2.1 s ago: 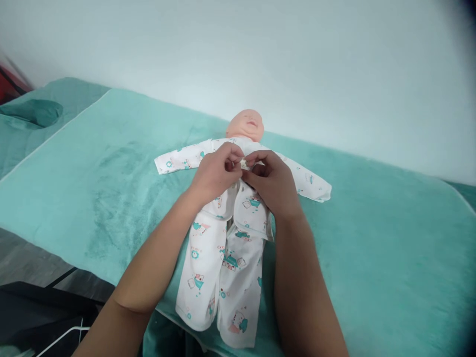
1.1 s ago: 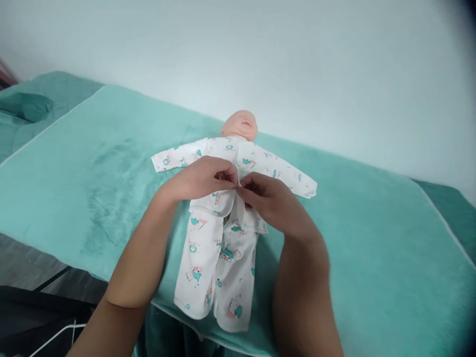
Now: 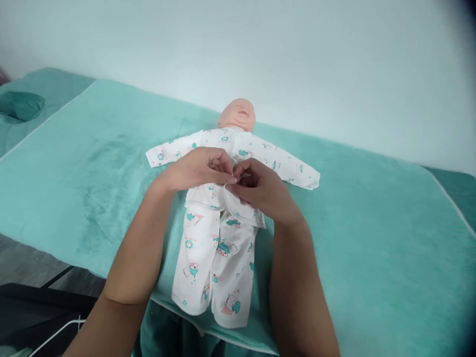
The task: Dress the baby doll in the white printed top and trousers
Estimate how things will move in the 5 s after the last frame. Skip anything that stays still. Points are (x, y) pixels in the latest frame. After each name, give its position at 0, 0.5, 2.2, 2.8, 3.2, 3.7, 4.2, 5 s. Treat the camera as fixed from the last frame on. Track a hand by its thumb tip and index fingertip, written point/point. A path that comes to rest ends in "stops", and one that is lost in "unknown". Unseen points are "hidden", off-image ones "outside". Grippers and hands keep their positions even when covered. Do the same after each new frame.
white printed baby top: (232, 164) (230, 169) (228, 173) (229, 171) stops
left hand: (234, 180)/(230, 178) (222, 183)/(231, 175) (189, 152)/(195, 140) (177, 153)/(178, 141) (162, 151)/(166, 134) (148, 147)/(145, 133) (145, 150)/(139, 136) (172, 183)/(181, 174)

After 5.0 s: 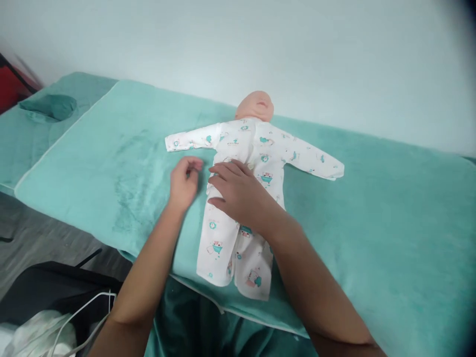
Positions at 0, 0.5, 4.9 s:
white printed baby top: (251, 155) (244, 165) (243, 155)
crumpled cream baby clothes: (37, 337) (37, 337) outside
left hand: (193, 172)/(202, 163) (204, 198)/(208, 196) (47, 355)/(39, 332)
right hand: (213, 194)/(209, 188) (213, 205)/(210, 209) unknown

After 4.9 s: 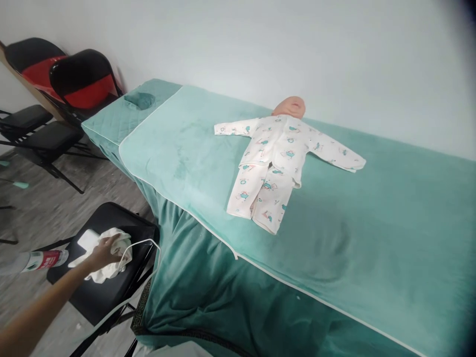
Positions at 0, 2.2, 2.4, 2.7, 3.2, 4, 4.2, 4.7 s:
crumpled cream baby clothes: (108, 254) (362, 207) (374, 210) (413, 209) stops
left hand: (120, 246)/(116, 234) (221, 280)/(235, 268) (224, 253)/(235, 241) (243, 198)/(246, 185) (256, 163)/(254, 150) (214, 127)/(218, 115) (213, 127)/(216, 116) (234, 155)/(237, 153)

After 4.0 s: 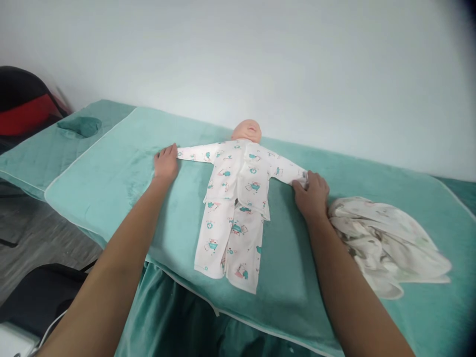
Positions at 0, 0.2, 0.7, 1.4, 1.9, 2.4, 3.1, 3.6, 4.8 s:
left hand: (173, 158)/(176, 144) (172, 159)/(173, 145) (195, 194)/(199, 189) (213, 272)/(222, 262) (233, 285)/(243, 271) (240, 282)/(256, 274) (218, 279)/(237, 268) (216, 269)/(221, 261) (212, 269)/(223, 263)
right hand: (293, 182)/(303, 172) (296, 182)/(305, 172) (262, 208)/(261, 187) (239, 284)/(244, 276) (255, 294)/(260, 297) (244, 288)/(247, 290) (256, 289)/(253, 292) (234, 280)/(232, 262) (243, 278)/(237, 271)

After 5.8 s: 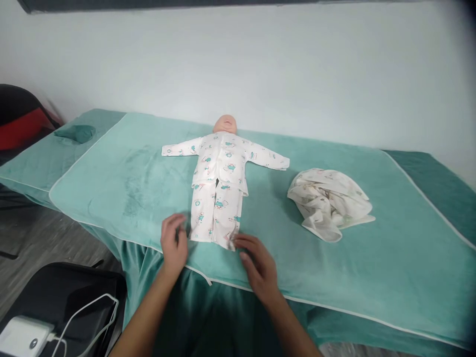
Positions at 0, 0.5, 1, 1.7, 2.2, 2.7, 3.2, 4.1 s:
left hand: (182, 225)/(187, 216) (208, 161)/(206, 153) (207, 149)/(206, 143) (219, 137)/(228, 131) stops
right hand: (240, 249)/(235, 240) (243, 157)/(243, 160) (247, 152)/(251, 151) (232, 137)/(226, 132) (234, 135)/(228, 134) (237, 136)/(227, 136) (231, 135)/(226, 130) (233, 134)/(229, 131)

